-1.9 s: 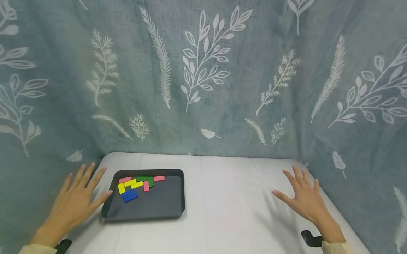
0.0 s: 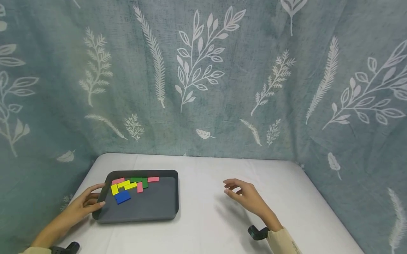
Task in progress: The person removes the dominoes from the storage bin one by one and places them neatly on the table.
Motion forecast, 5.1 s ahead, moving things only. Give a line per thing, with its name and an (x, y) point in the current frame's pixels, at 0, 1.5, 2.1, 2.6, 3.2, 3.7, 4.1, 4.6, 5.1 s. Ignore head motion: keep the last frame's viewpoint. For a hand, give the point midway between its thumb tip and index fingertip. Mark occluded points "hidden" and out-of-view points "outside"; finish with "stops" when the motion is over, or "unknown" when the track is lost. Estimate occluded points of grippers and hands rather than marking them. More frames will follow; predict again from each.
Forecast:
right hand: (227, 184) (178, 179) (166, 181) (155, 181) (150, 180) (150, 182) (151, 182) (151, 182) (156, 177)

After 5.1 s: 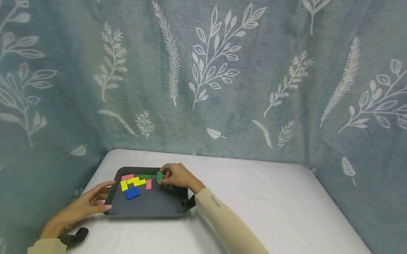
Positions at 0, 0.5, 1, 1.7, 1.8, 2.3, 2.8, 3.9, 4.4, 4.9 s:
green domino: (160, 176) (175, 169) (193, 166) (214, 168) (216, 168) (221, 171) (220, 175) stops
right hand: (166, 175) (181, 169) (199, 165) (217, 167) (219, 167) (224, 170) (223, 173) (222, 172) (208, 170) (192, 171)

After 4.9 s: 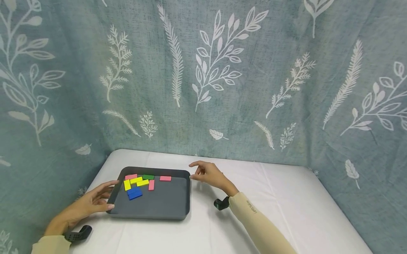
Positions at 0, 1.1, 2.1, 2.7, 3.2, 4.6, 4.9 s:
pink domino: (151, 185) (151, 185) (151, 185) (151, 185) (151, 185) (172, 174) (182, 171)
right hand: (194, 170) (166, 175) (160, 179) (160, 182) (159, 184) (178, 173) (188, 170)

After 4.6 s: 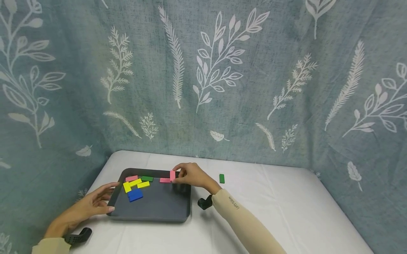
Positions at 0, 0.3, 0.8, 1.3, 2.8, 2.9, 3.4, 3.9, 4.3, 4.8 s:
pink domino: (172, 176) (182, 173) (200, 170) (214, 172) (230, 178) stops
right hand: (179, 174) (189, 172) (206, 170) (219, 171) (234, 176) (234, 176) (234, 177) (234, 175) (226, 169) (210, 166)

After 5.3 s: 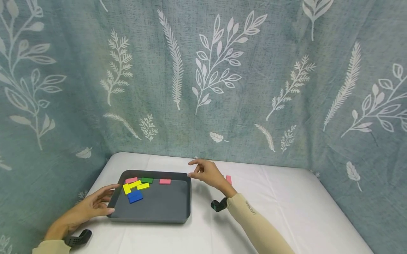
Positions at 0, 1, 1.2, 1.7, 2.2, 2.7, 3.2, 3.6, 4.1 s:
yellow domino: (143, 186) (143, 186) (143, 186) (143, 186) (143, 187) (143, 191) (143, 191) (145, 191) (155, 182)
right hand: (193, 169) (165, 177) (161, 179) (153, 182) (153, 187) (153, 189) (151, 189) (153, 189) (162, 181)

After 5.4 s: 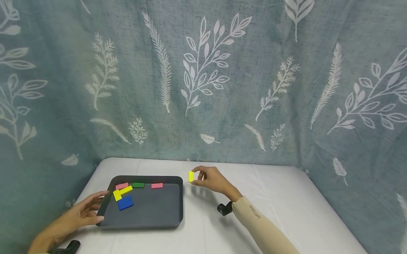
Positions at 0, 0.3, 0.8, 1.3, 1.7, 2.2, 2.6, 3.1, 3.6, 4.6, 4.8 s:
yellow domino: (191, 176) (200, 177) (213, 175) (223, 177) (228, 180) stops
right hand: (197, 177) (205, 175) (218, 175) (227, 176) (232, 178) (233, 178) (233, 179) (233, 178) (226, 173) (192, 174) (186, 174)

